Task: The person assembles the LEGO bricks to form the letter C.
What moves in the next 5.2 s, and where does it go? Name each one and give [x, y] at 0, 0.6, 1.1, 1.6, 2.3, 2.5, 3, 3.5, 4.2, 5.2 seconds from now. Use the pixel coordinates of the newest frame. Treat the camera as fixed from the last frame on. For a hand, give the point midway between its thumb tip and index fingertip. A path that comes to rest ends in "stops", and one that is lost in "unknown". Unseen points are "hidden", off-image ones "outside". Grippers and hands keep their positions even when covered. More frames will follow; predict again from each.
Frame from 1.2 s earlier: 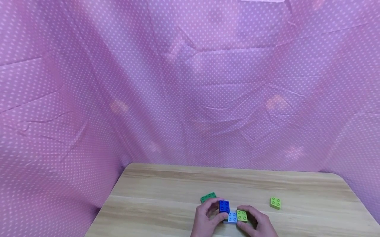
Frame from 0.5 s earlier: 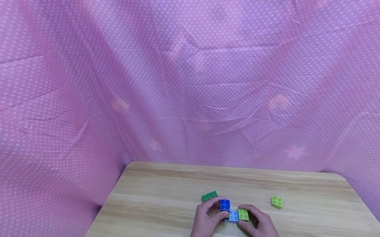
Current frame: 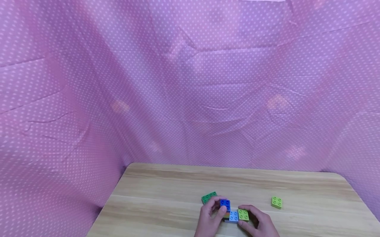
long dark green brick: [209, 197] [209, 197] [209, 197] [209, 197] [209, 197] [209, 197] [211, 199] [212, 195] [236, 200] [235, 201]
left hand: [222, 200] [223, 201] [223, 201] [203, 193] [199, 197] [201, 199] [206, 200] [206, 195] [228, 200] [227, 199]

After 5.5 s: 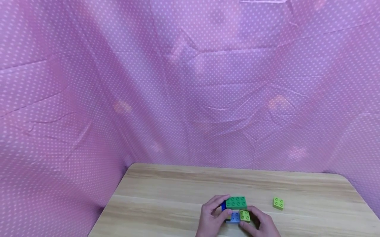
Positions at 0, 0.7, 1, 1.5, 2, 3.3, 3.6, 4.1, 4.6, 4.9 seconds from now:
small lime green square brick: [278, 203] [278, 203] [278, 203] [278, 203] [278, 203] [272, 202] [253, 211] [252, 209] [249, 206] [245, 213]
right hand: [235, 215] [235, 215] [235, 215] [255, 202] [271, 190] [264, 198] [247, 208] [243, 206] [244, 199] [242, 200]

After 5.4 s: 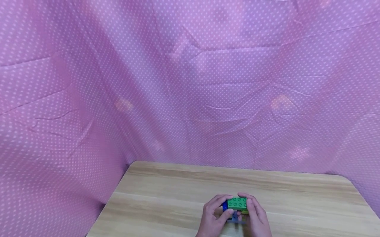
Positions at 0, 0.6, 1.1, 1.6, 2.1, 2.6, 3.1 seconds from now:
long dark green brick: [237, 203] [237, 204] [238, 204] [237, 202] [230, 194] [229, 196] [229, 199]
small lime green square brick: [245, 212] hidden hidden hidden [240, 201] [238, 202] [238, 205]
multicolored LEGO brick assembly: [235, 217] [236, 217] [235, 217] [236, 216] [230, 221] [229, 223] [229, 226]
left hand: [229, 202] [230, 202] [229, 201] [229, 200] [221, 193] [220, 195] [221, 199]
right hand: [241, 196] [240, 194] [240, 194] [243, 195] [237, 198] [235, 202] [234, 203]

